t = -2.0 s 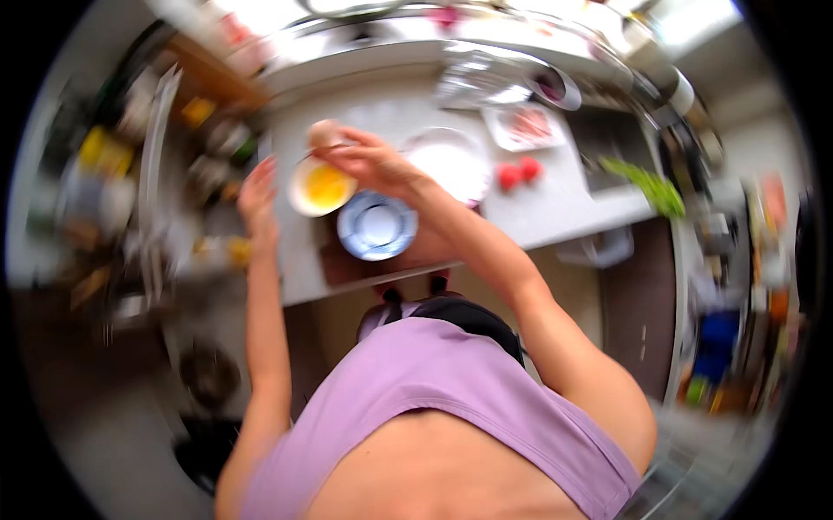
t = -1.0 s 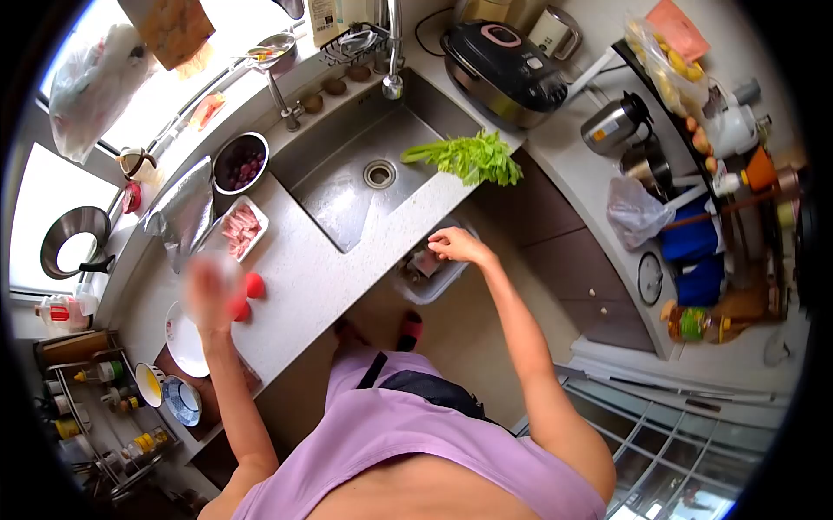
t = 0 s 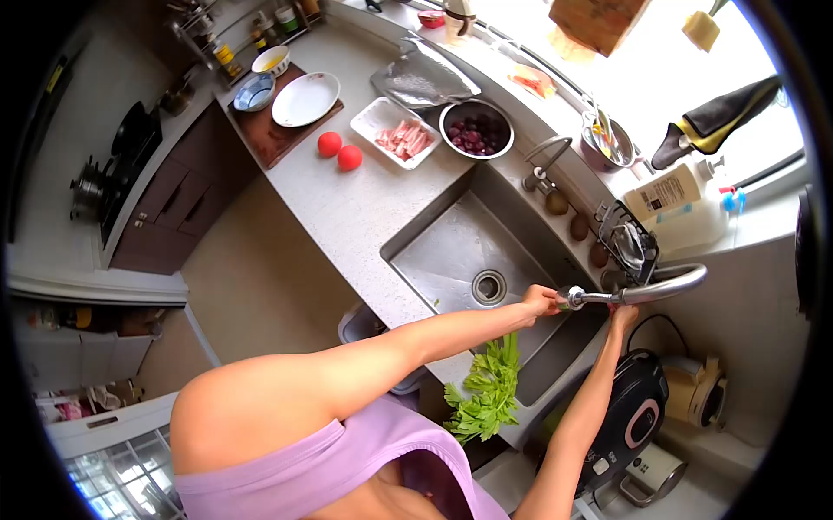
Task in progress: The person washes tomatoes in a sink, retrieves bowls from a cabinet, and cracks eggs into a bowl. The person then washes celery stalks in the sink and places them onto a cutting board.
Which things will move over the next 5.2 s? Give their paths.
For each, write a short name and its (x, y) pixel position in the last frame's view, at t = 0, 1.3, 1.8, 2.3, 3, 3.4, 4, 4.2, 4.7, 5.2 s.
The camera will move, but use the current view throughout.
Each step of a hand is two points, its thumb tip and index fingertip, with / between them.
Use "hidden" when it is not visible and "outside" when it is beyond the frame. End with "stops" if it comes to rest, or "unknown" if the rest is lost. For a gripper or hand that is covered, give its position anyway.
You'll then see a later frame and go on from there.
bunch of leafy celery: (491, 383) (491, 383) (491, 383) (489, 393) (519, 295) (530, 321) (512, 300) (506, 293) (504, 293) (501, 306)
left hand: (562, 300)/(564, 301) (544, 286)/(545, 290) (497, 300)/(499, 284) (528, 349)/(513, 355) (534, 308)/(532, 297) (535, 312)/(530, 311) (528, 285)/(519, 278) (526, 281)/(518, 274) (541, 282)/(531, 273) (544, 287)/(546, 277)
right hand: (627, 290)/(619, 296) (604, 296)/(624, 301) (519, 319)/(524, 313) (641, 296)/(628, 298) (629, 302)/(621, 301) (574, 300)/(575, 296) (551, 274)/(551, 272) (558, 272)/(554, 268) (547, 274)/(551, 270) (549, 291)/(547, 286)

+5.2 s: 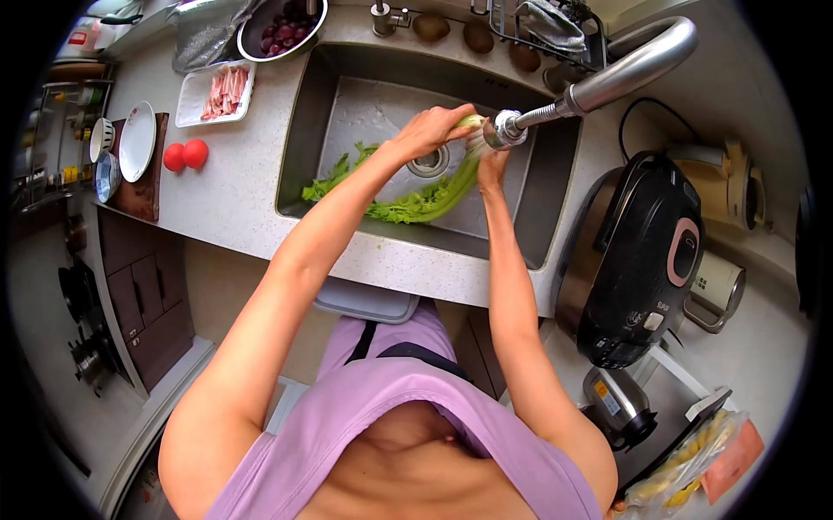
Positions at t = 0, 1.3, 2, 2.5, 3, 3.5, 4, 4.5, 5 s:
bunch of leafy celery: (416, 192) (439, 185) (402, 170) (394, 172) (381, 166) (374, 170) (380, 169) (399, 170) (419, 177)
left hand: (469, 130)/(466, 116) (479, 141)/(475, 113) (456, 144)/(463, 115) (440, 139)/(448, 126) (445, 120)/(444, 106) (456, 132)/(454, 109) (461, 141)/(460, 117) (469, 152)/(464, 124) (468, 148)/(472, 126)
right hand: (483, 129)/(478, 124) (483, 131)/(482, 121) (465, 141)/(468, 112) (475, 128)/(476, 118) (471, 125)/(478, 114) (477, 104)/(474, 100) (477, 117)/(479, 110) (468, 134)/(467, 119) (481, 149)/(485, 137)

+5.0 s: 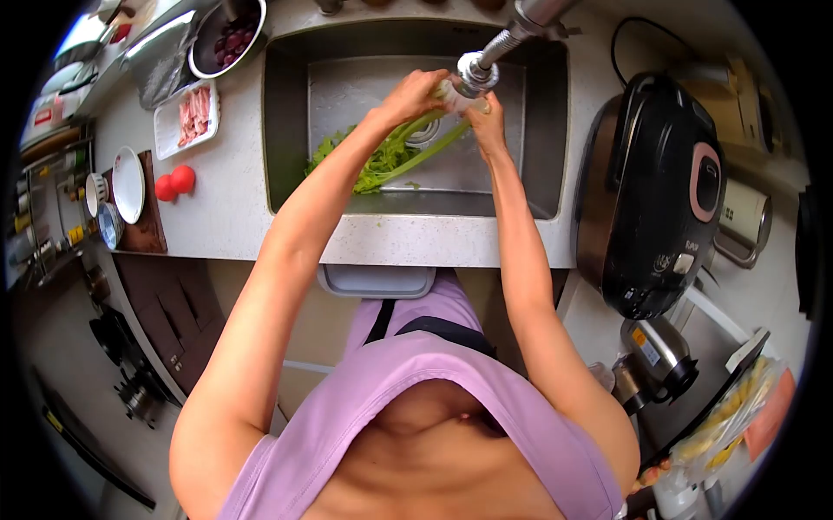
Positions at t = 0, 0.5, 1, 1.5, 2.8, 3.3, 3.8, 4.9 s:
bunch of leafy celery: (397, 146) (407, 142) (435, 143) (438, 152) (412, 155) (413, 155) (428, 154) (435, 155)
left hand: (448, 104)/(447, 80) (458, 91)/(461, 79) (473, 95)/(476, 76) (452, 68)/(454, 51) (441, 114)/(450, 84) (452, 109)/(441, 91) (461, 121)/(446, 94) (462, 116)/(454, 98)
right hand: (463, 101)/(465, 88) (473, 114)/(485, 92) (468, 105)/(482, 87) (485, 129)/(488, 117) (468, 124)/(479, 106) (476, 85)/(471, 90) (468, 102)/(468, 96) (468, 109)/(480, 100)

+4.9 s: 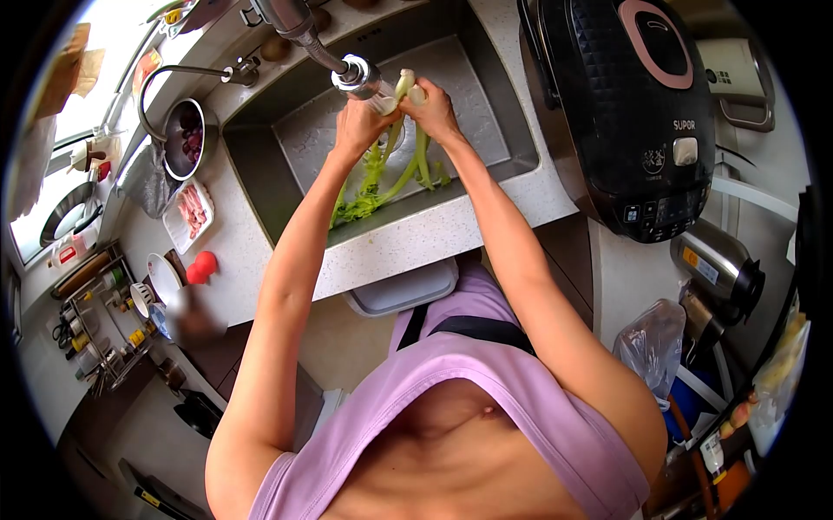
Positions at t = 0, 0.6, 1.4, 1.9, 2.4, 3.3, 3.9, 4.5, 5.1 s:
bunch of leafy celery: (391, 159) (373, 172) (396, 157) (387, 157) (379, 158) (337, 130) (317, 131) (271, 122) (280, 104)
left hand: (396, 112)/(384, 100) (347, 103)/(346, 106) (405, 109)/(397, 89) (406, 102)/(405, 90) (403, 96)/(396, 64) (333, 68)/(331, 67) (307, 74)/(302, 73) (226, 89)/(206, 95) (236, 73)/(218, 79)
right hand: (398, 103)/(408, 90) (431, 90)/(433, 83) (418, 81)/(418, 81) (399, 84)/(401, 85) (394, 70)/(395, 73) (341, 94)/(345, 68) (320, 72)/(330, 88) (381, 110)/(380, 110) (366, 98)/(370, 94)

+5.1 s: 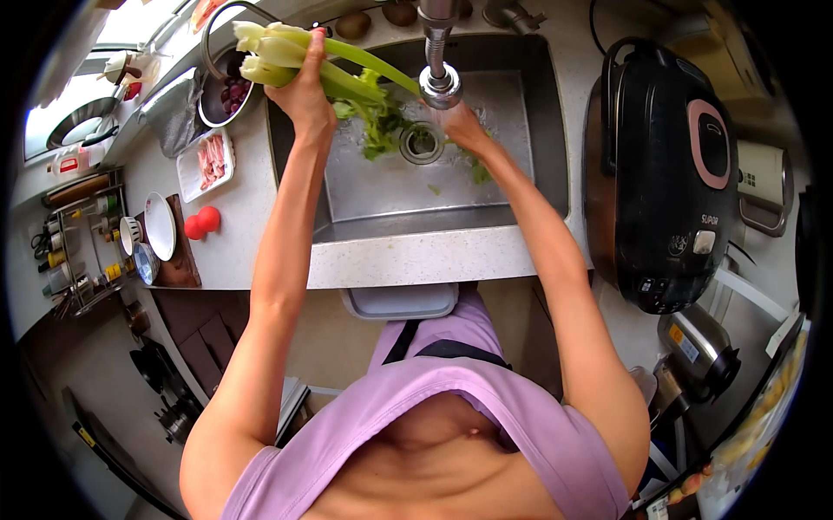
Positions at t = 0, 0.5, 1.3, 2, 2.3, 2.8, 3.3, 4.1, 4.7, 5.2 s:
bunch of leafy celery: (349, 83) (409, 105) (404, 109) (410, 118) (411, 125) (395, 128) (376, 112) (413, 118) (414, 130) (396, 110)
left hand: (325, 35)/(302, 34) (403, 57)/(384, 47) (362, 53)/(338, 55) (404, 66)/(378, 48) (407, 90)/(400, 68) (379, 89)/(372, 81) (360, 68)/(349, 60) (380, 68)/(368, 61) (403, 86)/(404, 82) (371, 78)/(346, 75)
right hand: (427, 106)/(431, 103) (411, 97)/(418, 83) (386, 114)/(391, 93) (403, 106)/(407, 82) (402, 107)/(404, 90) (413, 94)/(413, 111) (420, 112)/(430, 130) (418, 116)/(422, 118) (419, 123)/(421, 111) (397, 118)/(405, 106)

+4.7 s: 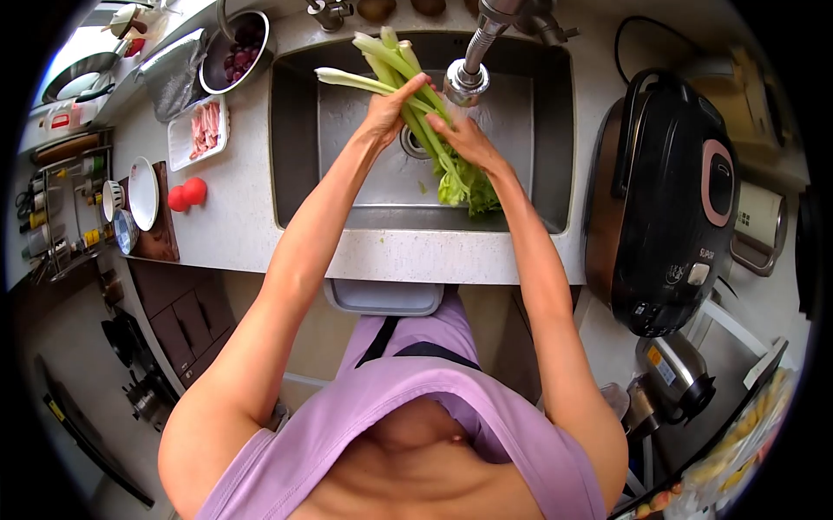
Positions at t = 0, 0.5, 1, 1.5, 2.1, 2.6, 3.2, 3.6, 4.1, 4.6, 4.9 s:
bunch of leafy celery: (424, 123) (409, 100) (407, 104) (355, 89) (365, 151) (356, 149) (319, 141) (325, 147) (329, 152) (324, 147) (315, 150)
left hand: (422, 76)/(421, 72) (390, 62)/(362, 57) (394, 64)/(366, 53) (335, 59)/(309, 53) (266, 151)/(275, 147) (245, 158)/(256, 155) (211, 169)/(225, 159) stops
right hand: (432, 117)/(433, 105) (410, 108)/(420, 97) (425, 104)/(425, 101) (490, 120)/(482, 120) (482, 116)/(466, 122) (498, 106)/(498, 110) (464, 118)/(461, 113) (424, 130)/(425, 119) (448, 121)/(437, 141) (424, 124)/(423, 106) (406, 146)/(409, 127)

